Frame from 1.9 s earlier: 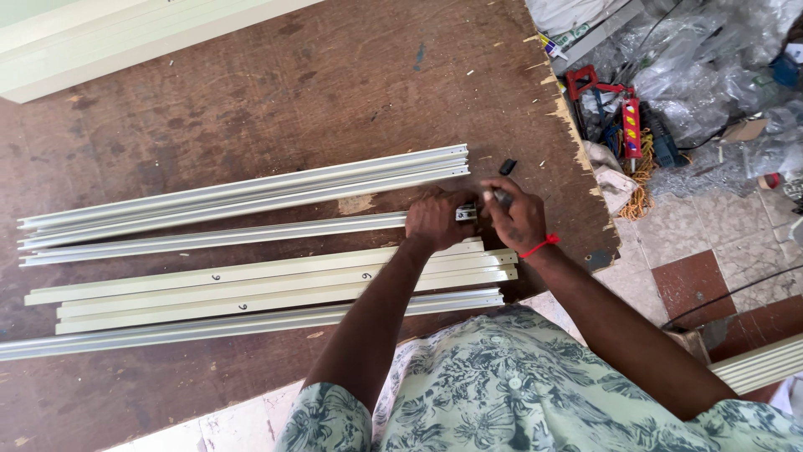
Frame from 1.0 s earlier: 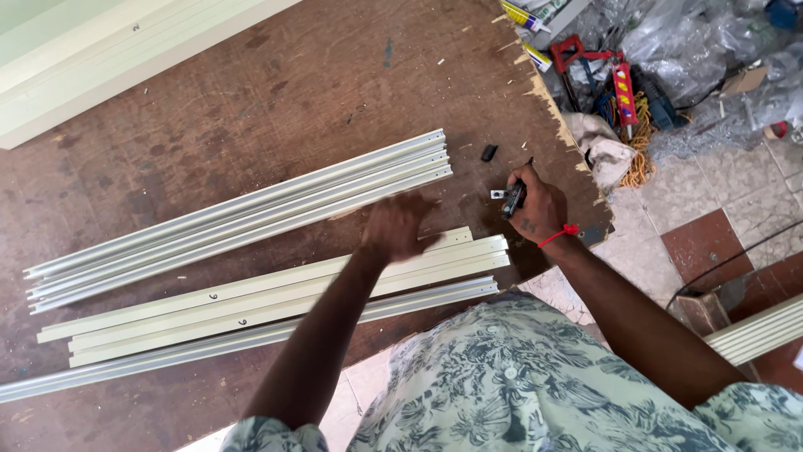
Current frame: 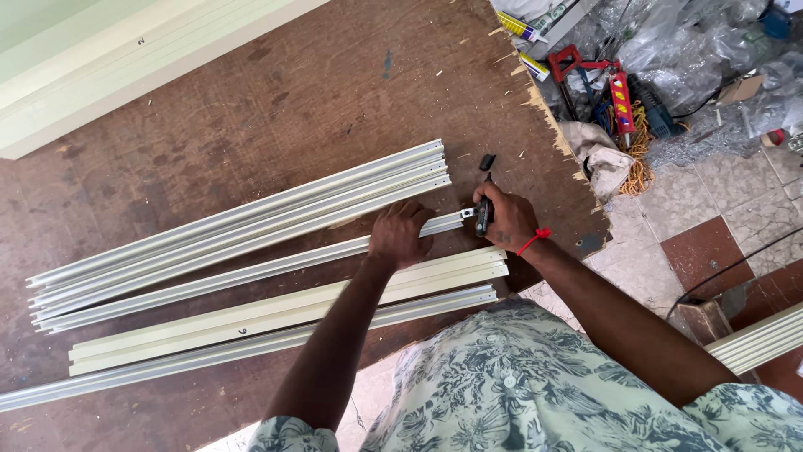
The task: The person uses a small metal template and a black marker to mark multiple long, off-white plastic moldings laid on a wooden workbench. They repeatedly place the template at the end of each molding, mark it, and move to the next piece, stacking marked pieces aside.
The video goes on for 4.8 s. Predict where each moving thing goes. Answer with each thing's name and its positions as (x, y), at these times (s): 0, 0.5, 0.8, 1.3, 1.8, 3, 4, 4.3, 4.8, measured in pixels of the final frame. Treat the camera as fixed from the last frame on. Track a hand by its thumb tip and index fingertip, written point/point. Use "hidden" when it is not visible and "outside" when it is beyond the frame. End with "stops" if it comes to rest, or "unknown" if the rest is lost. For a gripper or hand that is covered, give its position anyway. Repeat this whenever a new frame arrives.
black marker: (483, 211) (480, 213) (499, 202) (479, 220) (476, 216) (526, 198) (501, 206) (490, 216) (504, 214)
small metal template: (469, 213) (456, 219) (459, 219) (458, 222) (460, 223) (510, 206) (482, 214) (475, 224) (468, 229)
off-white plastic molding: (253, 272) (249, 269) (246, 272) (244, 273) (245, 273) (250, 260) (242, 260) stops
off-white plastic molding: (289, 301) (289, 301) (289, 301) (289, 301) (289, 301) (289, 301) (261, 287) (259, 286) (255, 282)
left hand: (429, 237)/(430, 215) (468, 235)/(457, 200) (468, 236)/(461, 200) (461, 227)/(462, 205) (455, 229)/(458, 209) (414, 225)/(398, 150) (416, 259)/(414, 236) (414, 253)/(417, 231) (480, 245)/(473, 207)
right hand: (480, 218)/(480, 197) (474, 226)/(473, 201) (482, 206)/(479, 195) (469, 224)/(469, 213) (468, 225)/(463, 212) (518, 212)/(519, 195) (492, 222)/(495, 204) (484, 233)/(486, 214) (490, 217)/(486, 202)

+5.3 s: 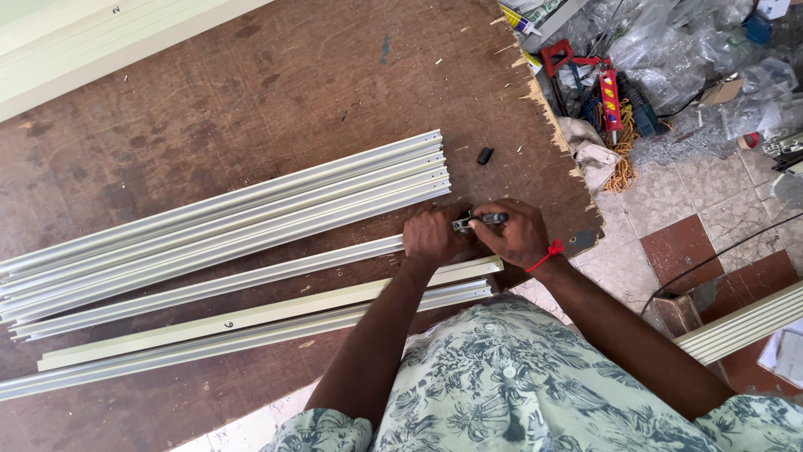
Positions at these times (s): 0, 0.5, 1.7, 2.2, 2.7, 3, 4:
black marker: (488, 218) (483, 219) (525, 207) (525, 209) (521, 211) (518, 212) (497, 221)
small metal template: (462, 225) (460, 223) (505, 205) (503, 206) (499, 210) (497, 211) (467, 228)
off-white plastic molding: (238, 277) (236, 276) (241, 268) (239, 258) stops
off-white plastic molding: (270, 315) (270, 315) (270, 315) (270, 315) (281, 296) (277, 292) (248, 287)
left hand: (472, 234)/(468, 205) (463, 233)/(461, 211) (403, 229)/(386, 147) (431, 228)/(415, 171) (444, 277)/(443, 242) (429, 251)/(433, 238) (484, 233)/(467, 203)
right hand: (475, 224)/(479, 213) (476, 227)/(472, 213) (513, 215)/(518, 198) (515, 216)/(519, 201) (510, 217)/(514, 202) (507, 219)/(510, 204) (489, 229)/(482, 210)

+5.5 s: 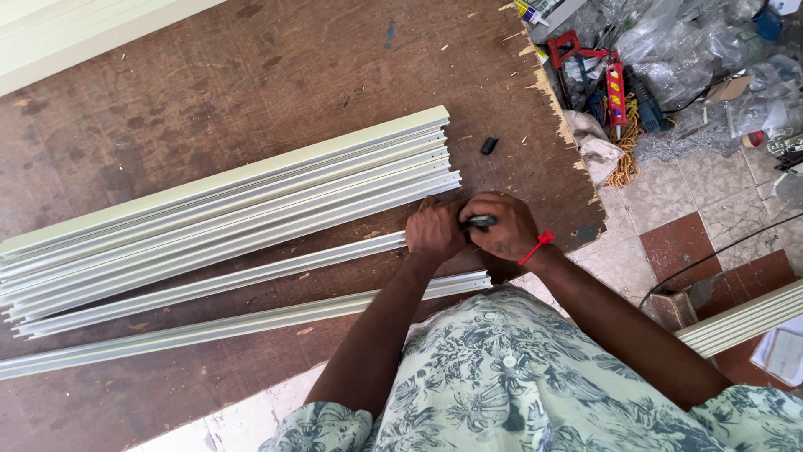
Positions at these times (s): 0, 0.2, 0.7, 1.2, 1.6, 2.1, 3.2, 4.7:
black marker: (479, 221) (508, 207) (527, 206) (511, 217) (502, 217) (501, 217) (452, 232) (476, 223)
small metal template: hidden (468, 221) (507, 206) (491, 218) (483, 219) (482, 219) hidden hidden
longer off-white plastic molding: (232, 328) (232, 328) (232, 328) (231, 308) (228, 303) (224, 300) (161, 324) (180, 319)
left hand: (467, 227)/(468, 203) (474, 237)/(467, 203) (432, 215)/(422, 188) (438, 273)/(428, 245) (424, 264)/(422, 234) (422, 248)/(415, 224) (368, 258)/(334, 221) (189, 303)/(194, 303)
right hand: (467, 225)/(468, 212) (484, 208)/(485, 190) (518, 212)/(522, 197) (501, 225)/(505, 209) (492, 226)/(496, 210) (491, 227)/(495, 210) (446, 244)/(438, 215) (457, 241)/(455, 223)

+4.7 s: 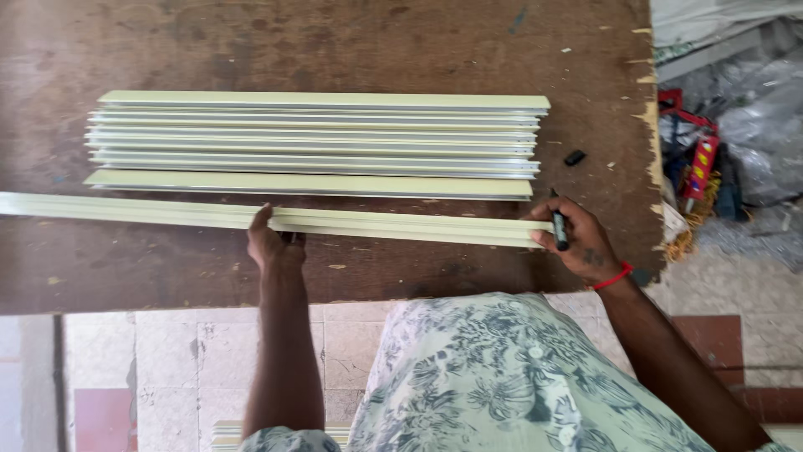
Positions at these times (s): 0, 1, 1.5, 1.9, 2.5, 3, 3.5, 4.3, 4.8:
black marker: (558, 223) (622, 260) (538, 240) (502, 231) (607, 223) (574, 225) stops
small metal template: hidden (537, 262) (555, 243) (566, 233) (578, 222) (557, 224) (539, 223) (533, 229) (533, 231)
longer off-white plastic molding: (263, 216) (364, 167) (304, 215) (259, 197) (302, 210) (320, 209) stops
left hand: (271, 208)/(270, 212) (324, 180)/(323, 160) (256, 236)/(261, 214) (297, 207)/(304, 182) (481, 237)/(482, 207) (529, 232)/(525, 214) (546, 236)/(542, 200) (544, 241)/(543, 210) (541, 238)/(543, 212)
right hand: (533, 235)/(537, 218) (521, 219)/(542, 191) (492, 209)/(493, 181) (486, 229)/(484, 199) (588, 227)/(598, 213) (572, 238)/(573, 220) (560, 226)/(561, 207) (551, 229)/(558, 219) (551, 230)/(553, 217)

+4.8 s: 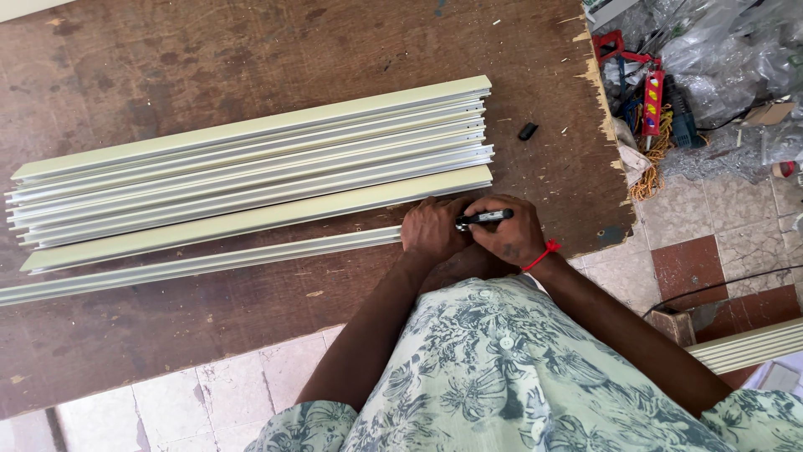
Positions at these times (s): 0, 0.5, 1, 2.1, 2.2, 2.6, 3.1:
black marker: (487, 217) (498, 216) (515, 212) (482, 228) (498, 225) (503, 223) (489, 227)
small metal template: (462, 223) (465, 221) (493, 208) (460, 226) (460, 225) (458, 228) (455, 230)
left hand: (469, 231)/(467, 203) (472, 236)/(465, 198) (449, 229)/(436, 202) (460, 236)/(459, 218) stops
right hand: (472, 226)/(471, 212) (479, 211)/(478, 199) (501, 213)/(509, 197) (474, 231)/(473, 215) (482, 222)/(479, 206) (479, 226)/(483, 217) (473, 231)/(476, 220)

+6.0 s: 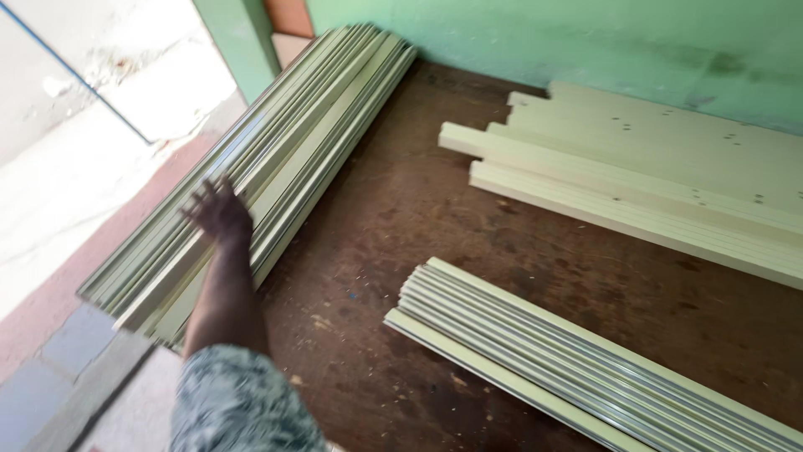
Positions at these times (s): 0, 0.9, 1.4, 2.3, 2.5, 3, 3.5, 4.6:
bundle of off-white moldings: hidden hidden hidden (596, 415) (673, 407) (764, 419) (574, 409) (578, 434)
bundle of off-white moldings: (596, 364) (596, 364) (596, 364) (596, 364) (596, 364) (596, 364) (596, 364) (578, 342)
left hand: (225, 196)/(222, 166) (580, 442)/(588, 436) outside/(703, 421) outside/(703, 429) outside/(755, 396) (776, 379)/(769, 270) (473, 373)/(473, 358) (640, 409)/(661, 347)
right hand: (623, 431)/(644, 417) outside outside outside outside outside outside outside

